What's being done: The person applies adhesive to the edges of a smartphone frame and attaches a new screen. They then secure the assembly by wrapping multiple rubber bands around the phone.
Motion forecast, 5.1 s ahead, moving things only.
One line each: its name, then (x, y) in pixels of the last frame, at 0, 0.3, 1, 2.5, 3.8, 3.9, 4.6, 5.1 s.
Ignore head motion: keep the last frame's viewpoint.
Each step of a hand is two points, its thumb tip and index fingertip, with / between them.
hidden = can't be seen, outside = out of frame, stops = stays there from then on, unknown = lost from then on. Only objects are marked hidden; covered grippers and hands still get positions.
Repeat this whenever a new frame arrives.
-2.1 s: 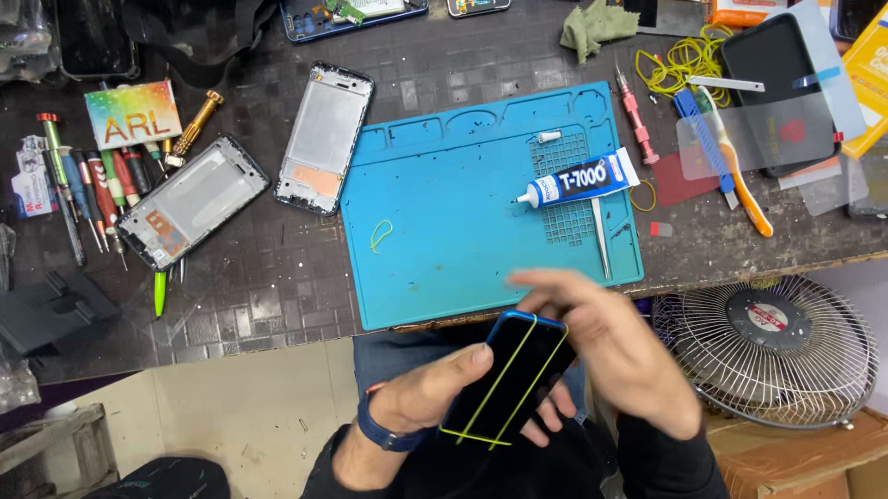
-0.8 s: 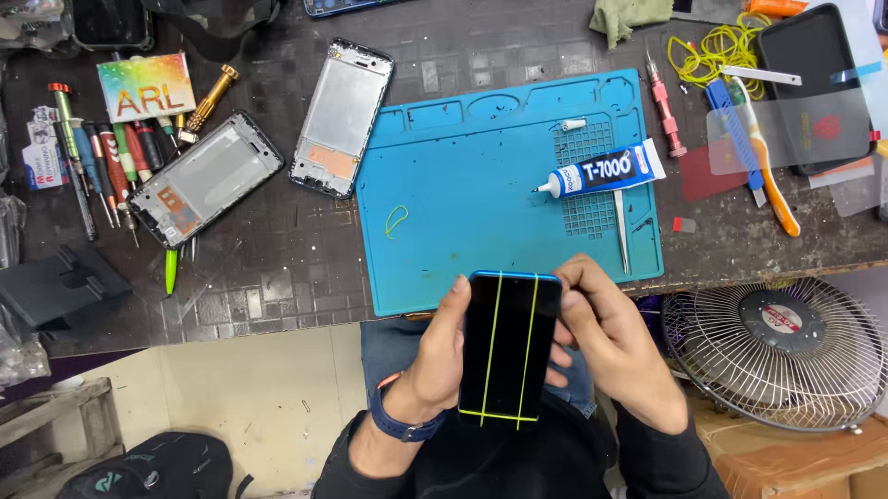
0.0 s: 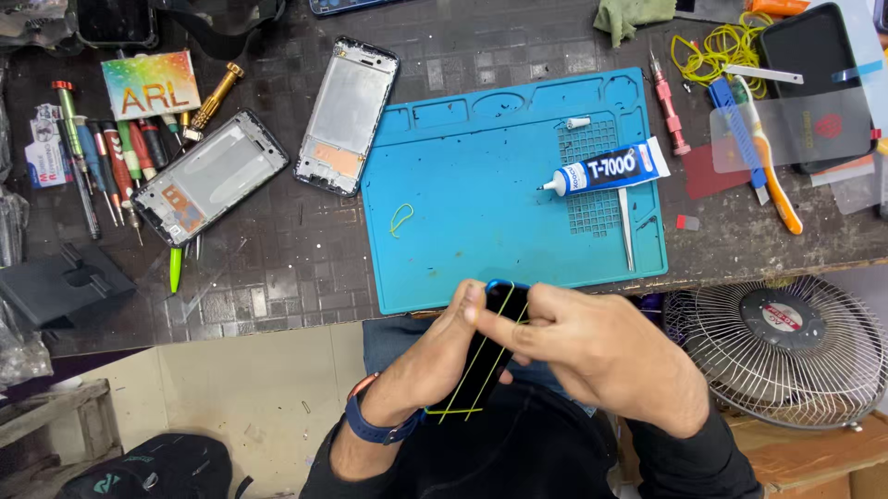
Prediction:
blue smartphone with black screen: (483, 353) (464, 342) (525, 349) (498, 371) (496, 368) (502, 362) (499, 336) (480, 325)
amber rubber band: hidden (532, 297) (523, 357) (520, 332) (525, 324) (533, 317) (522, 286) (492, 274)
left hand: (468, 283)/(517, 307) (431, 303)/(512, 289) (538, 367)/(532, 330) (473, 302)/(516, 289) (479, 306)/(515, 300) (484, 304)/(523, 300) (463, 297)/(541, 318) (436, 292)/(523, 291)
right hand: (577, 338)/(523, 302) (671, 256)/(667, 264) (563, 380)/(557, 361) (558, 341)/(565, 305) (557, 339)/(560, 297) (547, 337)/(540, 296) (749, 71)/(754, 57) (770, 23)/(778, 31)

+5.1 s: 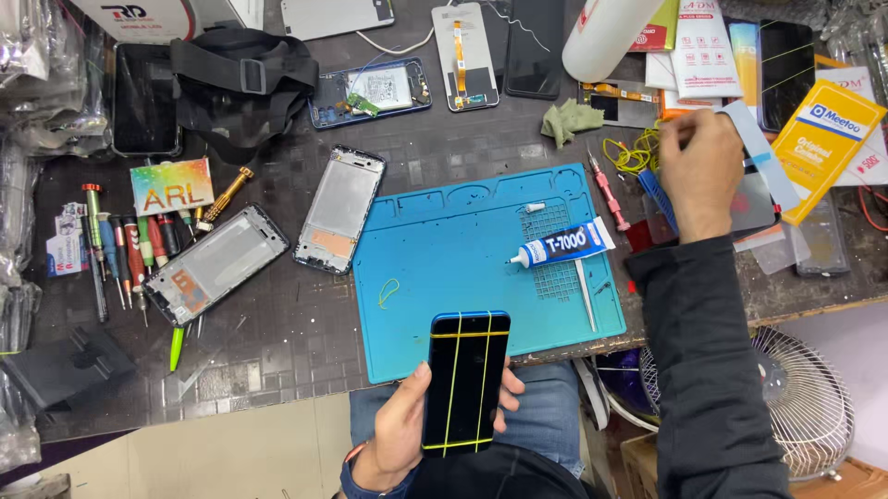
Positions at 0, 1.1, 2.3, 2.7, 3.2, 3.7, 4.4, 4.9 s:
blue smartphone with black screen: (463, 383) (467, 375) (492, 390) (474, 383) (511, 391) (506, 392) (515, 395) (487, 387)
amber rubber band: (469, 334) (466, 316) (514, 353) (479, 332) (528, 379) (532, 366) (533, 377) (496, 332)
yellow rubber band: hidden hidden (471, 409) (516, 414) (564, 391) (484, 417) (494, 419) (486, 385)
left hand: (423, 355)/(500, 350) (409, 331)/(504, 337) (432, 364)/(503, 387) (449, 366)/(504, 359) (484, 429)/(487, 358) (501, 428)/(501, 367) (498, 443)/(490, 367) (454, 387)/(489, 327)
right hand: (671, 127)/(679, 131) (507, 325)/(504, 345) (519, 435)/(476, 406) (567, 434)/(569, 415) (569, 399)/(542, 356) (518, 439)/(509, 419) (510, 481)/(493, 438) (549, 375)/(559, 343)

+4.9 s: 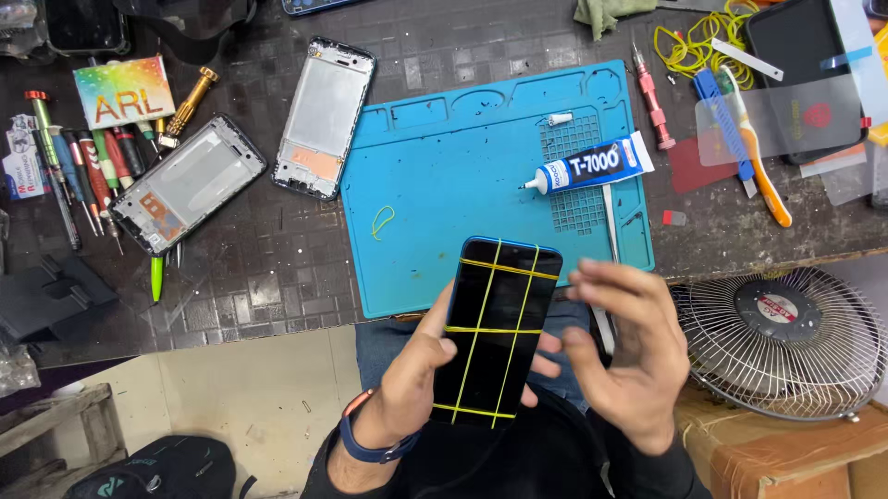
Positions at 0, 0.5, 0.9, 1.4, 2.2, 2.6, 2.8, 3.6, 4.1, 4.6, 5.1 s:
blue smartphone with black screen: (495, 331) (483, 325) (498, 341) (468, 284) (429, 279) (446, 285) (479, 302) (489, 325) (528, 369) (527, 344) (524, 381)
amber rubber band: (509, 269) (494, 261) (525, 286) (546, 339) (475, 336) (472, 351) (485, 370) (463, 389) hidden hidden hidden
yellow rubber band: (494, 330) (483, 321) (498, 338) (493, 306) (447, 300) (455, 307) (481, 329) (466, 350) (542, 345) (539, 352) (536, 357)
yellow rubber band: hidden hidden hidden hidden hidden hidden hidden (477, 329) (538, 293) (494, 370) (522, 321)
left hand: (457, 332)/(500, 262) (442, 314)/(493, 268) (461, 344)/(509, 286) (471, 348)/(453, 234) (379, 280)/(453, 223) (384, 253)/(480, 241) (419, 260)/(519, 262) (440, 275)/(511, 312) (522, 404)/(528, 319) (514, 380)/(526, 312) (471, 422)/(500, 343)
right hand: (570, 320)/(585, 285) (538, 326)/(554, 239) (541, 324)/(542, 241) (529, 327)/(541, 289) (719, 43)/(729, 38) (666, 129)/(672, 127) (530, 255)/(531, 255) (506, 374)/(501, 337) (588, 305)/(564, 288) (528, 400)/(518, 372) (584, 309)/(552, 312)

